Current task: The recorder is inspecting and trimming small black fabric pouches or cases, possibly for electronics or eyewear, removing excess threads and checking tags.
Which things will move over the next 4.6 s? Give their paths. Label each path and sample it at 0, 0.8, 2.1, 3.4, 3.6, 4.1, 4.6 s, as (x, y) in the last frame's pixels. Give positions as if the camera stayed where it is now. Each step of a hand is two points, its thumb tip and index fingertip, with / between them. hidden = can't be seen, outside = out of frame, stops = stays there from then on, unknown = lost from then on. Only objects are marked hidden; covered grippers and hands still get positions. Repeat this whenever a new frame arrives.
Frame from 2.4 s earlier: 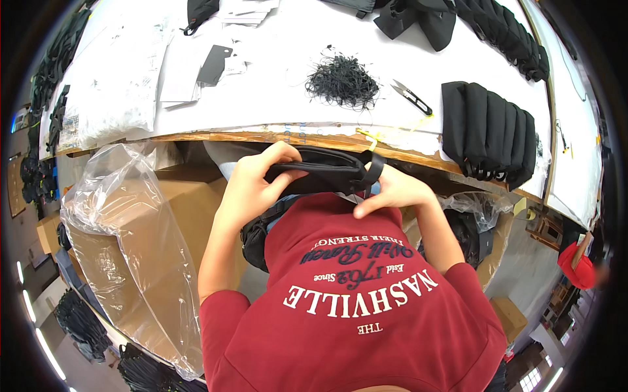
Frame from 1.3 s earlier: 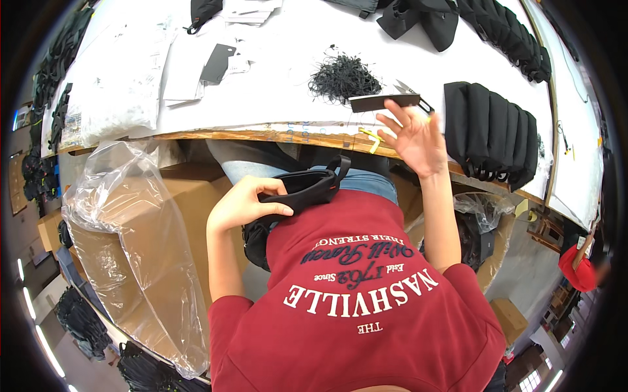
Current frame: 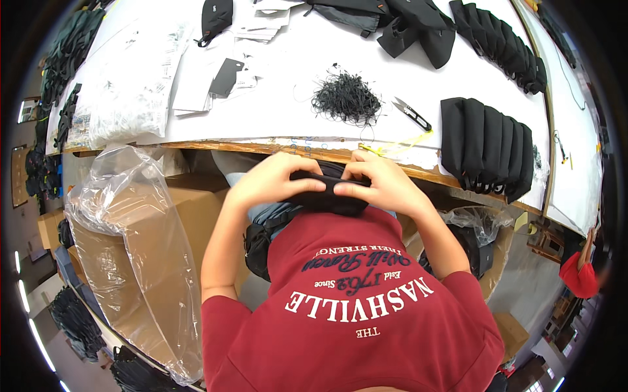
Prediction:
black zippered OSMO pouch: (327, 191) (346, 123) (297, 106) (356, 173) (351, 176) (310, 122) (314, 128)
left hand: (320, 183)/(317, 174) (331, 68)/(328, 60) (291, 95)/(288, 83) (349, 152)/(363, 136) (346, 121)/(363, 112) (291, 52)/(306, 59) (312, 56)/(323, 53)
right hand: (340, 190)/(350, 182) (368, 152)/(381, 144) (370, 140)/(363, 127) (388, 119)/(392, 117) (374, 127)/(378, 122) (337, 176)/(338, 169) (337, 163)/(341, 156)

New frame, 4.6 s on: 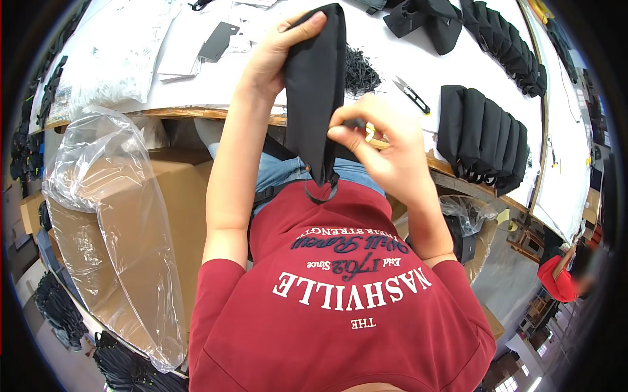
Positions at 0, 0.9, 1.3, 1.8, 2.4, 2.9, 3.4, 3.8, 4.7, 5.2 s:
black zippered OSMO pouch: (315, 93) (309, 76) (318, 118) (330, 127) (331, 140) (342, 146) (374, 149) (556, 164) (508, 154) (516, 162)
left hand: (320, 20)/(330, 20) (264, 25)/(276, 17) (287, 118)/(275, 71) (286, 113)/(286, 98) (295, 118)/(295, 112) (323, 119)/(320, 112) (306, 106)/(304, 103) (298, 117)/(299, 119) (315, 127)/(317, 128) (319, 133)/(321, 136)
right hand: (338, 131)/(343, 124) (365, 119)/(368, 96) (389, 109)/(368, 110) (384, 132)/(387, 106) (391, 150)/(387, 137) (387, 141)/(381, 131) (426, 156)/(421, 143) (548, 190)/(553, 191) (512, 161)/(517, 157) (520, 165)/(517, 161)

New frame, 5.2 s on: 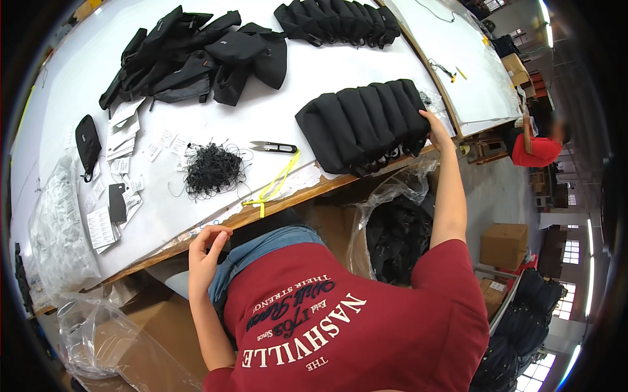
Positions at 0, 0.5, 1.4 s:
black zippered OSMO pouch: (415, 110) (393, 102) (403, 105)
row of stacked black pouches: (359, 125) (344, 125) (349, 113)
left hand: (224, 234)/(228, 233) (240, 235)/(244, 233) (344, 159)/(371, 141)
right hand: (419, 110)/(416, 108) (397, 103)/(395, 102) (406, 102)/(406, 102)

